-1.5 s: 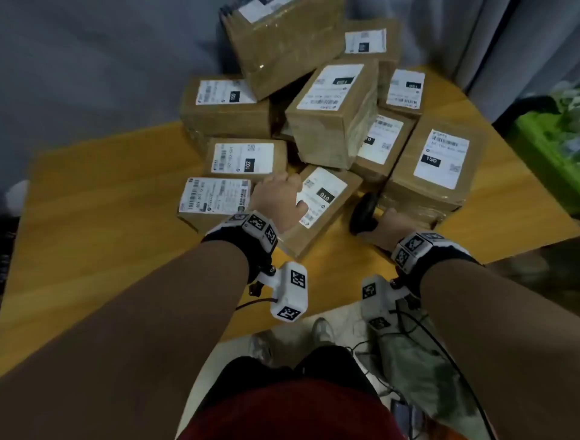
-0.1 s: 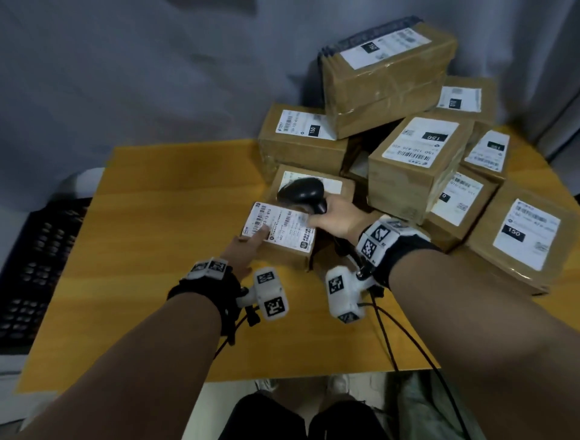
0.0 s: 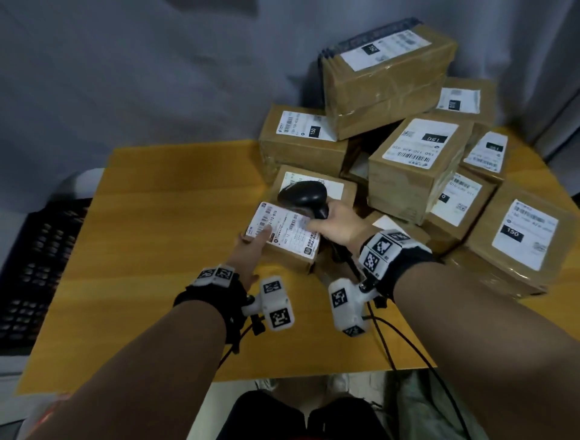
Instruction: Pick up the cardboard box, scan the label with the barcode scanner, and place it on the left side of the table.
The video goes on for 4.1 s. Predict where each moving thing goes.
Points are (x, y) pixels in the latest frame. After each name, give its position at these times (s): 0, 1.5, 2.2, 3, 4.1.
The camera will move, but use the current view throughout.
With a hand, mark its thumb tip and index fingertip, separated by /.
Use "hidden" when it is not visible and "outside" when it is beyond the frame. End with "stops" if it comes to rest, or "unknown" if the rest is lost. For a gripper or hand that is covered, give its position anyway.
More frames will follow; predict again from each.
black barcode scanner: (314, 205) (365, 122) (356, 69) (363, 88) (208, 84)
small cardboard box with dense white label: (283, 236) (308, 142) (282, 114) (281, 126) (131, 135)
left hand: (273, 222)/(255, 232) (295, 125)/(292, 146) (297, 127)/(265, 110) (294, 136)/(265, 126) (120, 127)/(122, 138)
right hand: (302, 226)/(304, 214) (339, 135)/(339, 131) (328, 80)/(332, 95) (336, 98)/(342, 110) (185, 84)/(192, 95)

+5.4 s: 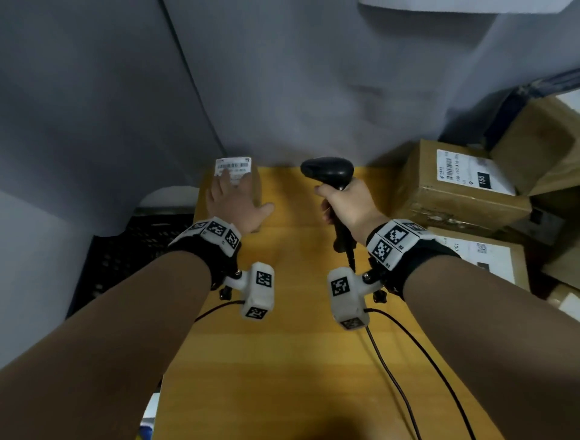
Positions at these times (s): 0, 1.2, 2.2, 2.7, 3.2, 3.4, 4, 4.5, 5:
black barcode scanner: (334, 189) (522, 267) outside outside (547, 223) (463, 236) (385, 232) (388, 221) (415, 214)
flat cardboard box labeled 102: (480, 260) (460, 277) (453, 223) (445, 223) (398, 251) (351, 265) (316, 244) (307, 211) (300, 187)
left hand: (271, 203)/(246, 171) (436, 266)/(394, 265) (443, 233)/(416, 233) (435, 232)/(410, 232) (380, 243)/(340, 244) (332, 254)/(300, 255) (299, 244)/(283, 219) (299, 244)/(332, 215) (324, 214)/(321, 196)
right hand: (317, 189)/(319, 194) (505, 273)/(495, 265) (572, 221)/outside (570, 223)/outside (509, 226)/(523, 240) (436, 238)/(447, 250) (364, 233)/(375, 246) (367, 220)/(376, 232) (392, 215)/(401, 226)

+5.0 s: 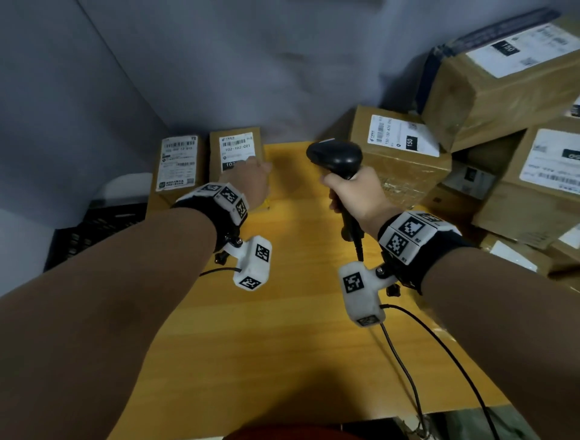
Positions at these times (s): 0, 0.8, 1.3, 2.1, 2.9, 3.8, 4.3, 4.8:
black barcode scanner: (342, 174) outside outside outside outside outside outside outside
large cardboard box with blue tape: (503, 80) (491, 83) (490, 71) (521, 50) (564, 38) (484, 99) (493, 86) (491, 90)
left hand: (266, 185)/(265, 168) (508, 32)/(472, 78) (520, 63)/(466, 99) outside/(462, 18) outside/(465, 20) (515, 69)/(425, 26) (513, 64)/(408, 53) (493, 75)/(400, 66)
right hand: (322, 177)/(329, 187) outside outside outside outside outside outside outside

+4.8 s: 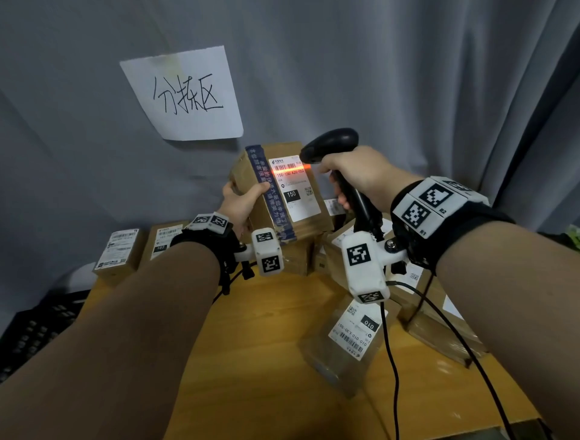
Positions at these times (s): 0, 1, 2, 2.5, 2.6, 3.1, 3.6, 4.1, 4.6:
black barcode scanner: (341, 165) (330, 164) (184, 282) (129, 295) (135, 292) (174, 258) (302, 209) (325, 192) (301, 201)
large cardboard box with blue tape: (283, 191) (286, 194) (130, 319) (80, 321) (81, 321) (92, 306) stops
cardboard box labeled 150: (297, 256) (297, 256) (297, 256) (297, 256) (297, 256) (297, 256) (297, 256) (280, 235) (276, 241)
left hand: (270, 185)/(236, 181) (261, 191)/(240, 187) (118, 301)/(118, 313) (82, 307)/(70, 311) (82, 307)/(68, 310) (104, 266)/(96, 257) (223, 234)/(214, 224) (252, 224)/(236, 225) (255, 240)/(239, 241)
right hand: (319, 169)/(330, 178) (312, 169)/(318, 176) (163, 289)/(171, 283) (108, 304)/(116, 299) (115, 300)/(123, 294) (156, 263)/(161, 265) (286, 211)/(290, 216) (309, 193)/(312, 193) (287, 206)/(293, 204)

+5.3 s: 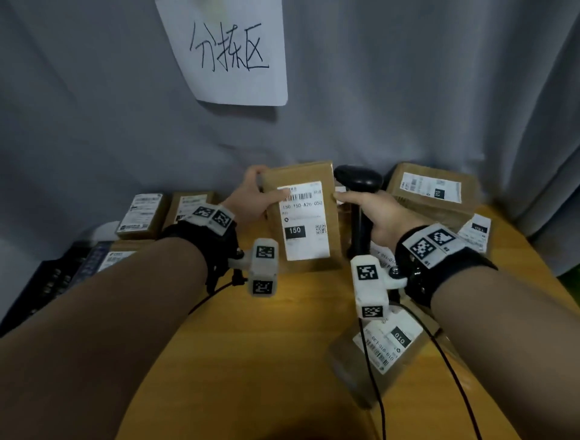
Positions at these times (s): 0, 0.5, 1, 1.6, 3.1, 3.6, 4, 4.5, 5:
black barcode scanner: (360, 198) (388, 190) (391, 190) (362, 198) (357, 182) (348, 186) (310, 216) (272, 226) (279, 216)
cardboard box labeled 150: (304, 216) (328, 191) (332, 196) (298, 218) (298, 197) (297, 214) (249, 240) (238, 223) (229, 207)
left hand: (289, 190)/(269, 172) (313, 178)/(303, 147) (330, 204)/(318, 180) (294, 227)/(280, 220) (296, 204)/(273, 196) (295, 221)/(276, 215) (245, 237)/(225, 233) (246, 232)/(242, 208) (230, 230)/(237, 201)
right hand: (330, 196)/(333, 196) (361, 177)/(361, 179) (364, 177)/(365, 178) (333, 195)/(343, 191) (334, 182)/(342, 193) (323, 185)/(330, 194) (291, 214)/(294, 216) (254, 218)/(258, 226) (263, 212)/(270, 210)

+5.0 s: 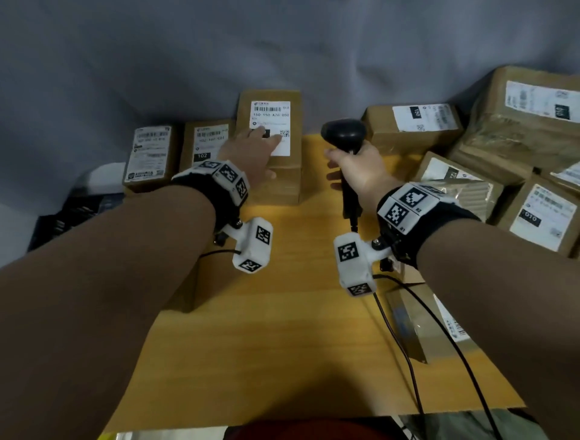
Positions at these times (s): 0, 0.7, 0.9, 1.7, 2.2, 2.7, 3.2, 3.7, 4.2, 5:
black barcode scanner: (346, 154) (462, 136) (531, 141) (524, 222) outside (557, 155) (579, 161) (556, 183) (544, 200) (578, 186)
taped cardboard box labeled 150: (453, 201) (453, 201) (453, 201) (441, 232) (474, 155) (452, 160) (464, 175) (446, 188) (467, 147) (478, 152)
left hand: (274, 174)/(278, 133) (358, 154)/(341, 125) (406, 174)/(381, 153) (417, 204)/(400, 230) (425, 145)/(444, 168) (456, 131)/(421, 146) (423, 145)/(422, 150) (412, 168)/(405, 168) (468, 190)/(419, 158) (486, 160)/(420, 139)
right hand: (324, 149)/(332, 145) (437, 133)/(436, 138) (504, 142)/(499, 143) (504, 207)/(494, 213) outside/(541, 149) (518, 156)/(527, 147) (559, 130)/(550, 130) (533, 148)/(510, 162) (521, 170)/(508, 182) (550, 161)/(530, 167)

